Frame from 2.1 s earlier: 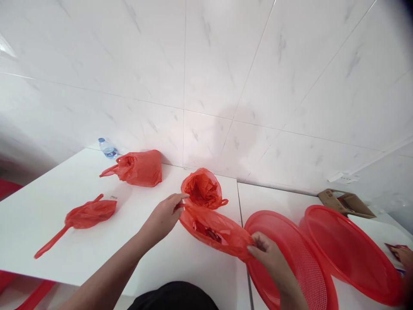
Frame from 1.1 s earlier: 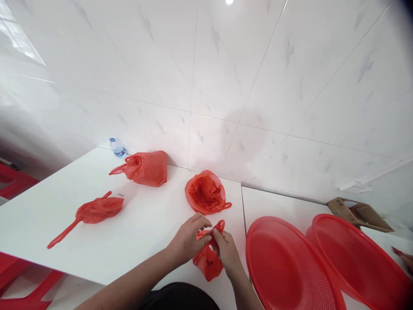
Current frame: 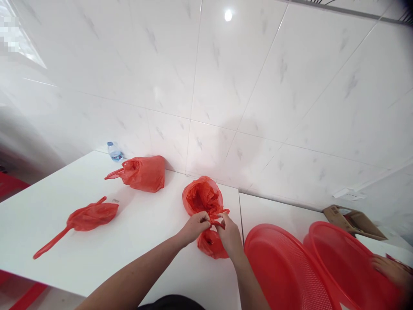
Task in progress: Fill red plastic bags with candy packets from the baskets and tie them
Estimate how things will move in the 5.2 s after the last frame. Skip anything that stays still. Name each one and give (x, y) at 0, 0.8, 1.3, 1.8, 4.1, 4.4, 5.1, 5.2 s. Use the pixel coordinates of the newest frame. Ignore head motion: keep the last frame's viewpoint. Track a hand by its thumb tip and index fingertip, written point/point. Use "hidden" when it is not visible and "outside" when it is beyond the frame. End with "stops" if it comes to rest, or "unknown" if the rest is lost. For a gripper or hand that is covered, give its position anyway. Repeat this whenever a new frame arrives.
red plastic bag: (212, 242) (209, 243) (198, 248) (144, 217) (122, 213) stops
red plastic bag: hidden hidden hidden hidden hidden (218, 247) (198, 237) (202, 226)
left hand: (209, 224)/(207, 225) (176, 240)/(178, 242) (192, 260)/(196, 242) (139, 220)/(141, 220) (203, 233)/(209, 227) (209, 230)/(206, 232) (181, 224)/(177, 222) (173, 225)/(170, 223)
right hand: (218, 224)/(215, 218) (232, 231)/(228, 232) (201, 251)/(198, 249) (211, 240)/(209, 236) unknown

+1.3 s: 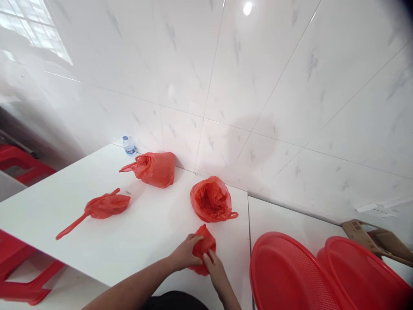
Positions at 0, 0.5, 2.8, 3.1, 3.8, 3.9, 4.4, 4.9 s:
red plastic bag: (203, 248) (153, 211) (133, 205) stops
red plastic bag: hidden hidden hidden (226, 252) (206, 238) (210, 227) (219, 256) (210, 279)
left hand: (198, 260)/(202, 242) (149, 214)/(151, 214) (212, 235)/(217, 229) (218, 233)/(214, 234) (190, 223)/(186, 221) (181, 223)/(178, 221) (189, 249)/(201, 233) (193, 222)/(184, 230)
right hand: (208, 252)/(204, 249) (218, 242)/(216, 237) unknown

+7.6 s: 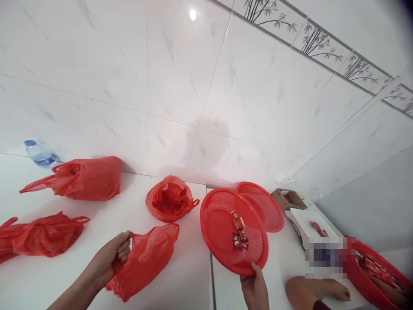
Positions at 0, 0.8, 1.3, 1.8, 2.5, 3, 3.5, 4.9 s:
red plastic bag: (145, 260) (180, 239) (176, 255) (171, 249) (175, 249) (178, 249) (177, 248) (175, 243)
red plastic basket: (234, 231) (242, 250) stops
left hand: (134, 230)/(124, 242) (166, 222)/(167, 221) (158, 233)/(157, 234) (160, 234)/(161, 229) (164, 238)/(165, 228) (167, 238)/(167, 227) (161, 237)/(160, 225) (156, 235)/(160, 215)
right hand: (250, 262)/(253, 259) (236, 276)/(236, 273) unknown

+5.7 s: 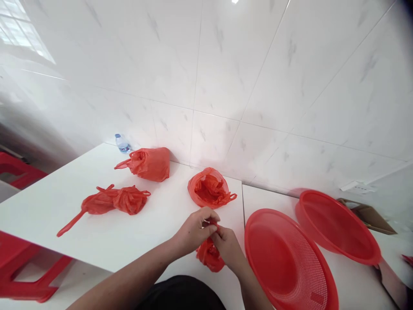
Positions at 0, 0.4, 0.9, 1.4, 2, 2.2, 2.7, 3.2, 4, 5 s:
red plastic bag: (210, 254) (208, 251) (221, 222) (218, 222) (213, 227) (210, 227) (169, 219) (130, 214) stops
left hand: (211, 225)/(216, 223) (208, 229)/(212, 232) (213, 206)/(211, 210) (213, 214)/(212, 216) (187, 223)/(189, 222) (199, 240)/(200, 217) (156, 220)/(166, 211) (154, 212)/(156, 201) (187, 229)/(196, 217) unknown
right hand: (212, 227)/(213, 237) (220, 216)/(214, 229) (220, 211)/(215, 207) (227, 205)/(222, 206) (232, 223)/(230, 223) (214, 230)/(217, 223) (216, 223)/(214, 220) (221, 199)/(219, 195) (212, 196)/(209, 188) (255, 179)/(256, 175)

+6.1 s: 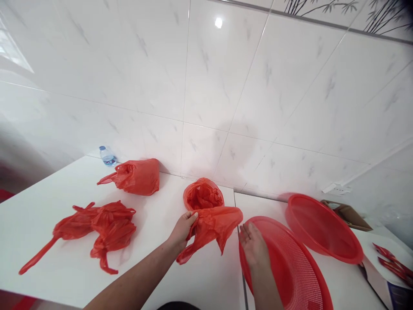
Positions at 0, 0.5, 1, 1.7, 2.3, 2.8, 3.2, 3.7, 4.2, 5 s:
red plastic bag: (214, 226) (203, 234) (223, 228) (216, 262) (211, 254) (209, 250) (202, 261) (207, 267) (203, 253) (202, 250)
left hand: (200, 212)/(199, 218) (195, 214)/(197, 224) (190, 224)/(186, 222) (200, 260)/(198, 260) (184, 228)/(185, 232) (189, 223)/(190, 230) (187, 220)/(188, 221) (198, 250)/(200, 246) (193, 235)/(194, 237) (188, 232)/(190, 233)
right hand: (250, 225)/(248, 225) (206, 247)/(206, 247) (245, 238)/(242, 237) (234, 251)/(227, 263) (255, 254)/(244, 255) (244, 251)/(242, 249) unknown

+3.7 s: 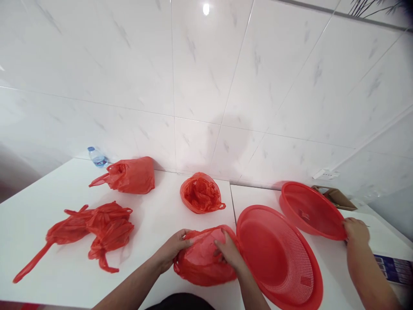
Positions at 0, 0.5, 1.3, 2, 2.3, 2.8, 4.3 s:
red plastic bag: (205, 257) (201, 244) (200, 242) (202, 243) (202, 245) (202, 245) (209, 229)
left hand: (196, 242)/(198, 238) (190, 228)/(191, 229) (185, 225)/(187, 226) (186, 225)/(187, 227) (186, 226)/(186, 229) (186, 226)/(185, 228) (192, 216)/(192, 216)
right hand: (215, 240)/(217, 230) (214, 238)/(211, 234) (206, 240)/(204, 238) (205, 248)/(202, 247) (204, 250)/(202, 250) (208, 248)/(205, 249) (305, 251)/(319, 252)

